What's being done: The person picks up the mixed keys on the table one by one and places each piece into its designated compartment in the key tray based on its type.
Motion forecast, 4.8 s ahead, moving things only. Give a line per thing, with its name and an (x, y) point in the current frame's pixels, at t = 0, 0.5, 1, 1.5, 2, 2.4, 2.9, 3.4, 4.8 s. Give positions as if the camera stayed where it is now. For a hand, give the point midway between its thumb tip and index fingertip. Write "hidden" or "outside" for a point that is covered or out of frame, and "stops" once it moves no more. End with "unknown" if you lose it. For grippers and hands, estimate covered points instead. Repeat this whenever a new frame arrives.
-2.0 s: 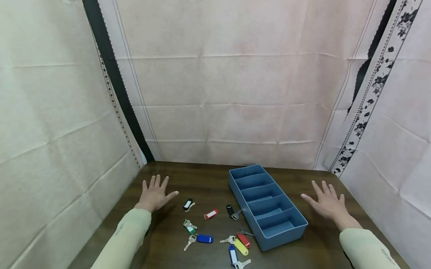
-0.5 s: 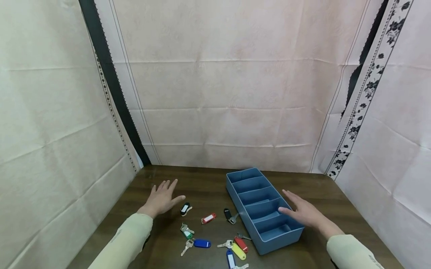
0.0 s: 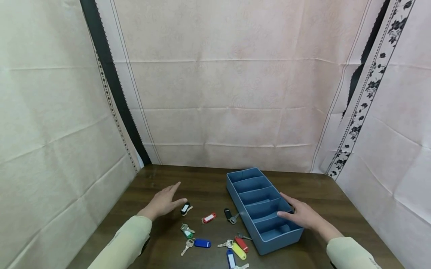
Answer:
key with black tag: (186, 208) (186, 208) (186, 208) (186, 208) (186, 208) (186, 209) (186, 209) (186, 208) (212, 185)
left hand: (181, 191) (179, 197) (179, 204) (179, 208) (179, 210) (179, 210) (179, 212) (179, 210) (210, 178)

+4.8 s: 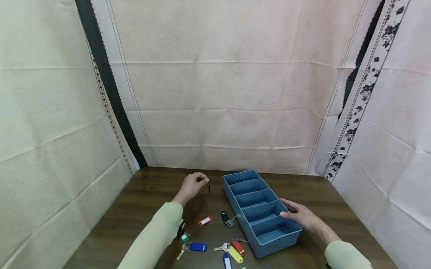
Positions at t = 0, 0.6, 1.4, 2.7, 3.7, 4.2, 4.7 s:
key with black tag: (209, 187) (220, 180) (235, 174) hidden hidden hidden hidden
left hand: (206, 180) (218, 173) (234, 167) (229, 170) (213, 176) (211, 184) (215, 196)

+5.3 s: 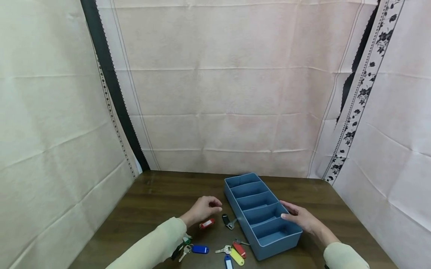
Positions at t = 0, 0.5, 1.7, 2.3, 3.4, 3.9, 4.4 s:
key with black tag: (228, 222) (228, 222) (229, 224) (229, 223) (223, 209) (222, 200) (226, 188)
left hand: (220, 208) (224, 219) (226, 226) (226, 227) (224, 205) (222, 193) (225, 181)

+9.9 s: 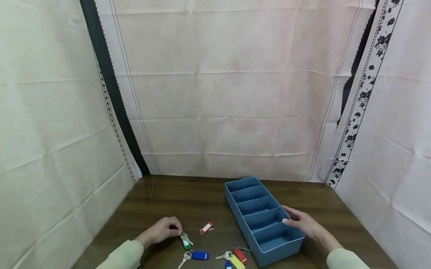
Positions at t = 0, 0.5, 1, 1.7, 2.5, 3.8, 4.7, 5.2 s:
key with green tag: (186, 241) (185, 237) (184, 232) (189, 223) (194, 215) (210, 202) (218, 195) (224, 192)
left hand: (180, 233) (180, 228) (182, 223) (188, 214) (193, 206) (208, 195) (216, 188) (223, 185)

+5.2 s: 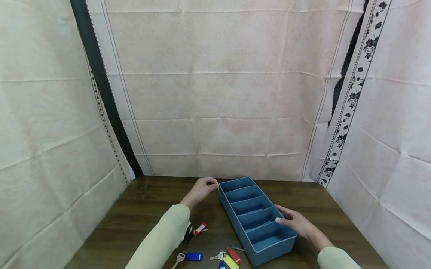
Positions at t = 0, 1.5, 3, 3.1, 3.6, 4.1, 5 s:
key with green tag: (218, 192) (236, 186) hidden hidden hidden hidden hidden
left hand: (216, 185) (235, 178) (240, 180) (239, 179) (231, 176) (222, 175) (201, 190)

